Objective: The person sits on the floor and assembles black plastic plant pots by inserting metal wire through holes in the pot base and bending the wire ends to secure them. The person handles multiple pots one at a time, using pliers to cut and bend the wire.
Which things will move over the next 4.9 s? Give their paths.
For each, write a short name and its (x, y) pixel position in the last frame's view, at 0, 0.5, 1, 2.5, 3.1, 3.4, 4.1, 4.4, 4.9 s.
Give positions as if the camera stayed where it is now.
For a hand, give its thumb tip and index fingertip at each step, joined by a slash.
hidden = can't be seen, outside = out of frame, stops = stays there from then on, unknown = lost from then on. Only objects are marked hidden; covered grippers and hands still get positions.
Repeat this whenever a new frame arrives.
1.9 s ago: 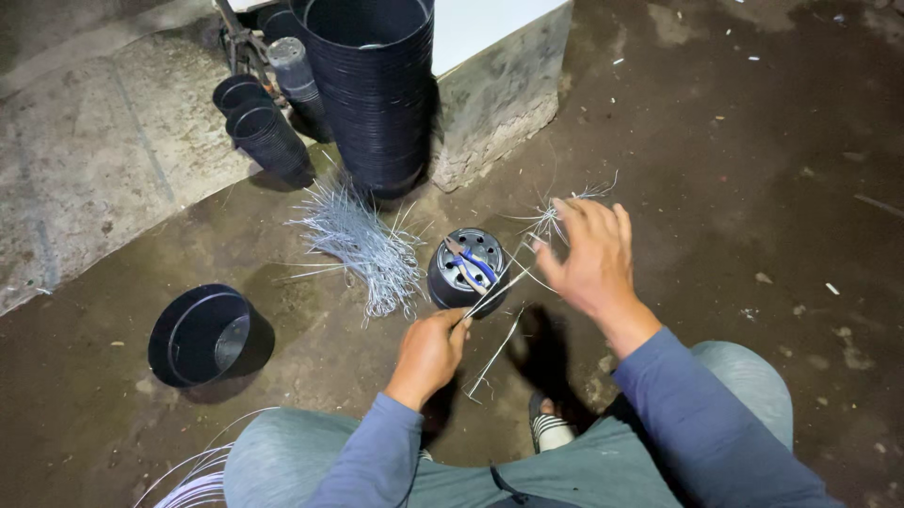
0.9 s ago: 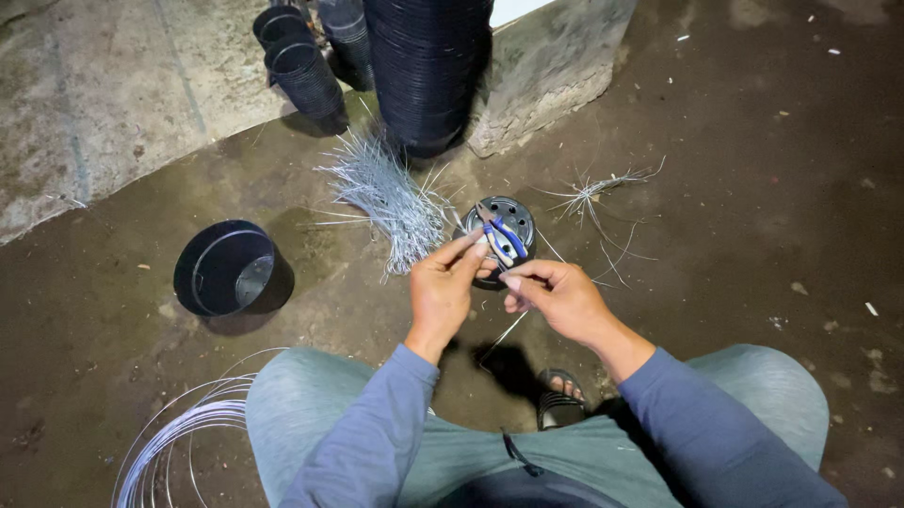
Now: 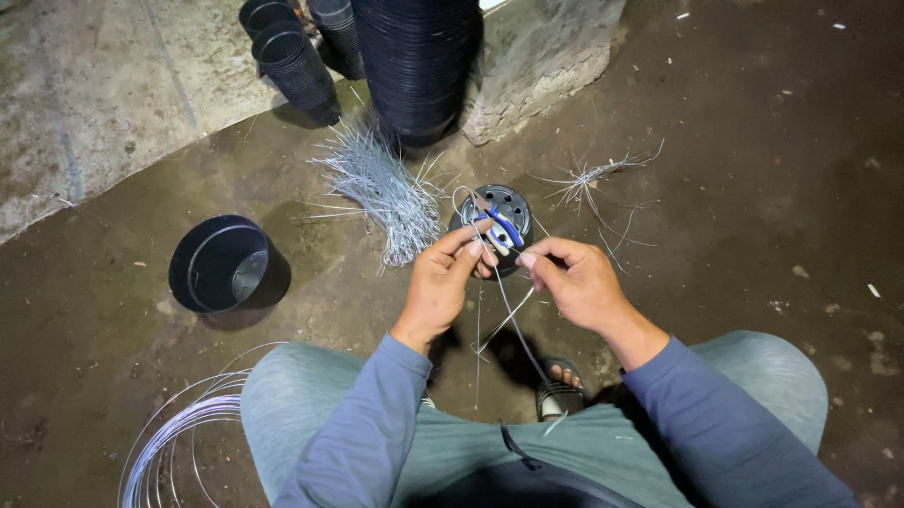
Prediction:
black plastic plant pot: outside outside outside outside outside outside outside outside (514, 257)
three-legged wire hanger with loop: (494, 271) (496, 273) (491, 264) (451, 209) (636, 89) (629, 75) (615, 77) (701, 24) (694, 32)
left hand: (480, 246)/(491, 225) (483, 249)/(497, 226) (477, 241)/(477, 226) (396, 140)/(417, 139) outside outside outside outside (474, 237)/(475, 226)
right hand: (527, 260)/(522, 264) (525, 260)/(520, 267) (504, 284)/(499, 292) (497, 329)/(490, 332) (548, 236)/(535, 235) (540, 236)/(528, 233) (541, 235)/(530, 230) (586, 202)/(575, 192) (548, 224)/(544, 211)

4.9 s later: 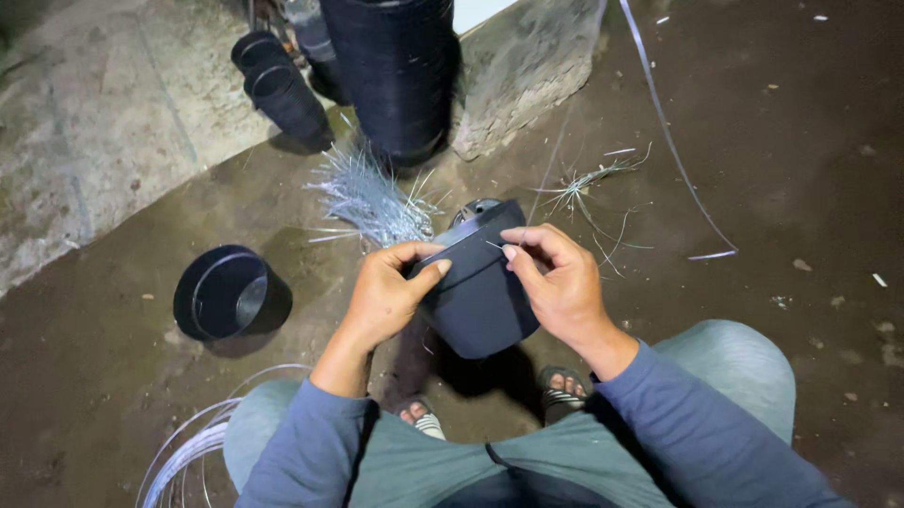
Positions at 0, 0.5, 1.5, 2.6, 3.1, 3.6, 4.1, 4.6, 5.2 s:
black plastic plant pot: (476, 286) (462, 287) (408, 250) (418, 224) (459, 294) (459, 285) (452, 292) (462, 299) (444, 251)
three-legged wire hanger with loop: (621, 71) (547, 83) (451, 168) (547, 134) (529, 153) (454, 184) (438, 166) (455, 162) (547, 260)
left hand: (445, 267)/(447, 256) (442, 278)/(441, 264) (449, 294)/(451, 283) (467, 309)/(474, 284) (461, 290)/(462, 267) (463, 280)/(468, 268) (476, 276)/(478, 264) (491, 283)/(487, 273) (492, 294)/(485, 281)
right hand: (511, 252)/(507, 239) (496, 260)/(493, 248) (487, 271)/(484, 264) (501, 271)/(504, 268) (489, 274)/(492, 266) (477, 285)/(478, 276) (481, 293)/(482, 281) (501, 289)/(506, 275) (500, 286)/(505, 274)

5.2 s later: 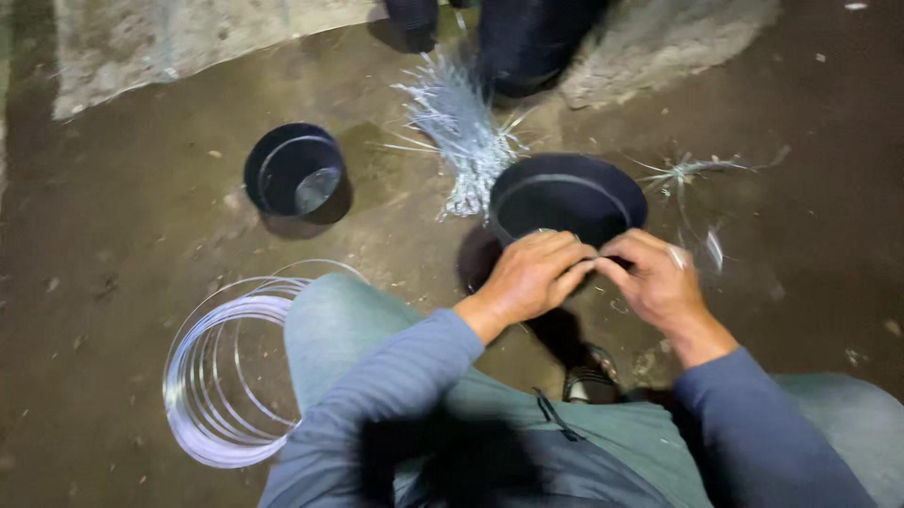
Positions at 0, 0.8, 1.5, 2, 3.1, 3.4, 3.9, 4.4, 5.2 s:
black plastic plant pot: (568, 212) (588, 176) (573, 256) (563, 280) (542, 304) (533, 283) (553, 305) (554, 308) (534, 278)
three-legged wire hanger with loop: (664, 254) (528, 333) (588, 114) (576, 127) (573, 156) (580, 163) (586, 157) (589, 153) (594, 134)
left hand: (590, 270)/(589, 254) (581, 273)/(587, 263) (586, 260)/(578, 238) (584, 276)/(588, 256) (574, 264)/(570, 261) (585, 267)/(580, 264) (581, 255)/(577, 250) (583, 254)/(578, 250) (566, 283)/(574, 241)
right hand: (595, 263)/(605, 253) (592, 267)/(604, 260) (598, 272)/(601, 248) (588, 266)/(585, 268) (567, 280)/(584, 276) (567, 275)/(581, 273) (571, 289)/(572, 283) (571, 288)/(577, 293) (673, 221)/(652, 198)

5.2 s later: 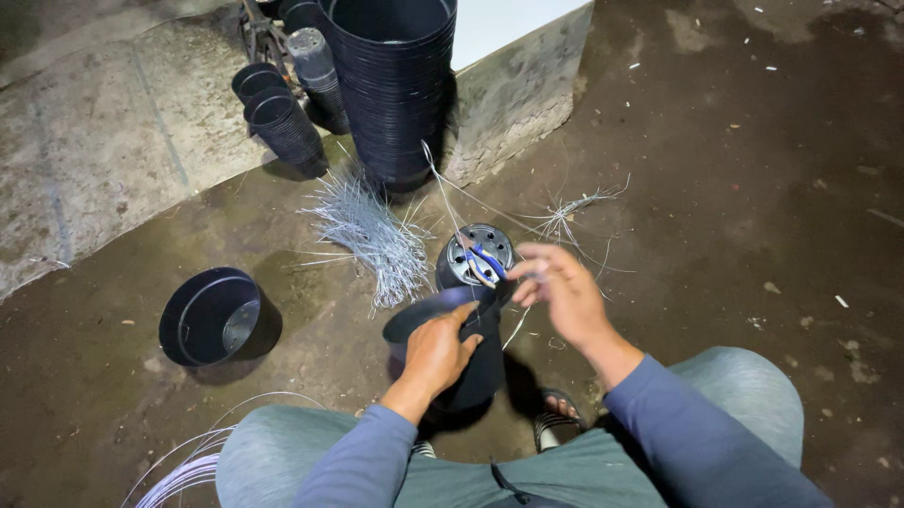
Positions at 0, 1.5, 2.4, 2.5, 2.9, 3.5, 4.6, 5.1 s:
black plastic plant pot: (452, 346) (484, 343) (511, 354) (507, 350) (501, 354) (499, 358) (492, 350) (494, 345)
three-legged wire hanger with loop: (459, 214) (481, 179) (440, 220) (437, 221) (436, 230) (435, 235) (429, 249) (429, 245)
left hand: (480, 341)/(475, 304) (412, 279)/(417, 283) (495, 327)/(491, 313) (489, 321)/(486, 311) (485, 320)/(480, 312) (487, 323)/(479, 310) (477, 311)/(469, 302) (475, 308)/(470, 300)
right hand: (538, 264)/(518, 251) (549, 257)/(546, 262) (514, 280)/(515, 275) (509, 287)/(508, 281) (510, 295)/(506, 295) (503, 296)/(500, 291) (487, 301)/(489, 293) (488, 302)/(489, 294)

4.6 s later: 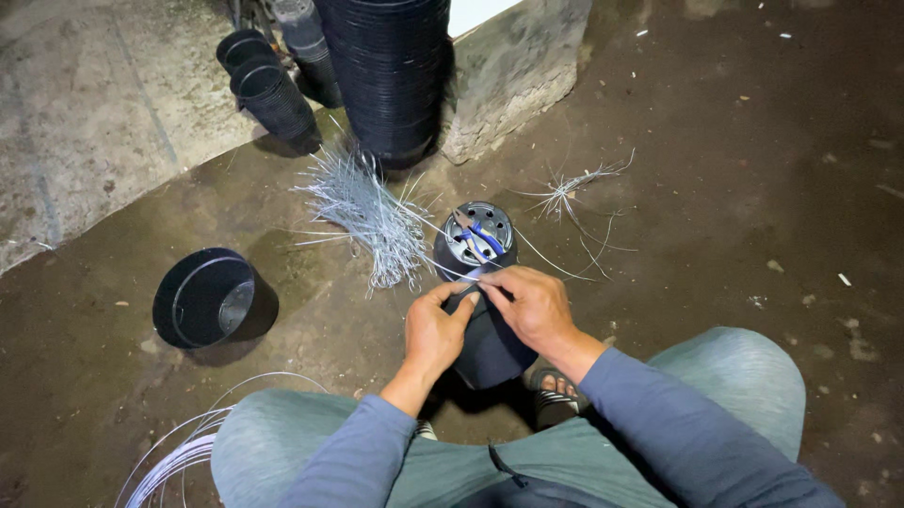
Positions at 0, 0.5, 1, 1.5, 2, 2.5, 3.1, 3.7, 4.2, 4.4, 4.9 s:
black plastic plant pot: (489, 336) (491, 331) (492, 342) (499, 304) (500, 298) (483, 279) (485, 319) (486, 324) (473, 321) (469, 323) (461, 328)
three-legged wire hanger with loop: (424, 233) (424, 229) (433, 217) (469, 196) (479, 196) (453, 199) (438, 205) (450, 194) (442, 202) (433, 204) (429, 211)
left hand: (474, 296)/(466, 286) (472, 293)/(466, 285) (471, 285)/(469, 280) (495, 289)/(493, 280) (500, 290)/(499, 287) (489, 309)/(488, 307) (488, 305)/(485, 300) (497, 302)/(482, 282) (484, 285)/(487, 290) (480, 286)/(479, 291) (485, 287)/(483, 283)
right hand: (484, 287)/(486, 278) (485, 287)/(486, 280) (492, 291)/(495, 280) (510, 296)/(517, 287) (508, 306)/(518, 296) (502, 308)/(510, 299) (501, 309)/(504, 295) (503, 295)/(496, 293) (501, 302)/(497, 301) (501, 303)/(497, 307) (484, 301)/(502, 299)

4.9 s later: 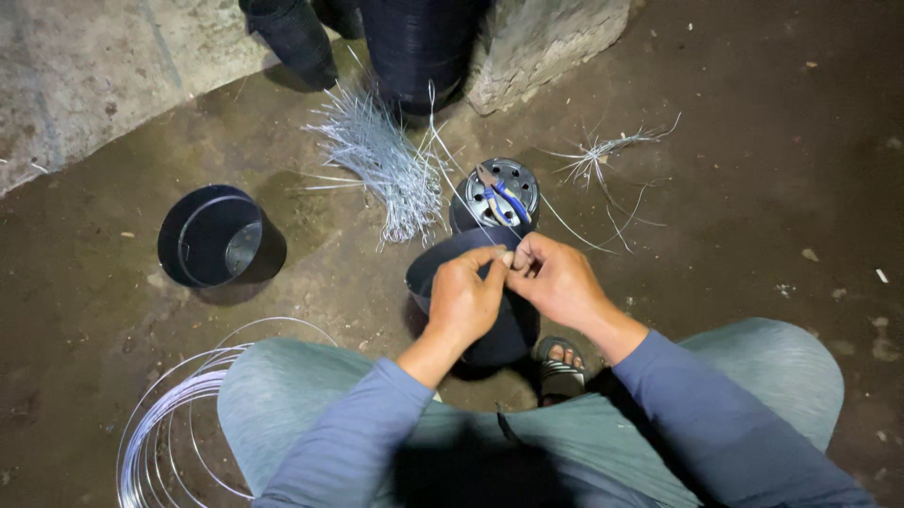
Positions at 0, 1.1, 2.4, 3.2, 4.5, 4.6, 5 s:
black plastic plant pot: (477, 296) (488, 314) (449, 320) (398, 288) (146, 192) (162, 212) (162, 212)
three-legged wire hanger with loop: (455, 169) (458, 220) (375, 261) (186, 290) (4, 171) (29, 194) hidden
left hand: (507, 257)/(504, 252) (484, 246)/(474, 250) (375, 191)/(381, 182) (341, 188)/(351, 176) outside outside (23, 193)/outside
right hand: (504, 271)/(523, 270) (514, 312)/(521, 303) (504, 322)/(508, 314) (490, 318)/(462, 286) (219, 240)/(200, 221) (234, 256)/(206, 232) (413, 328)/(409, 318)

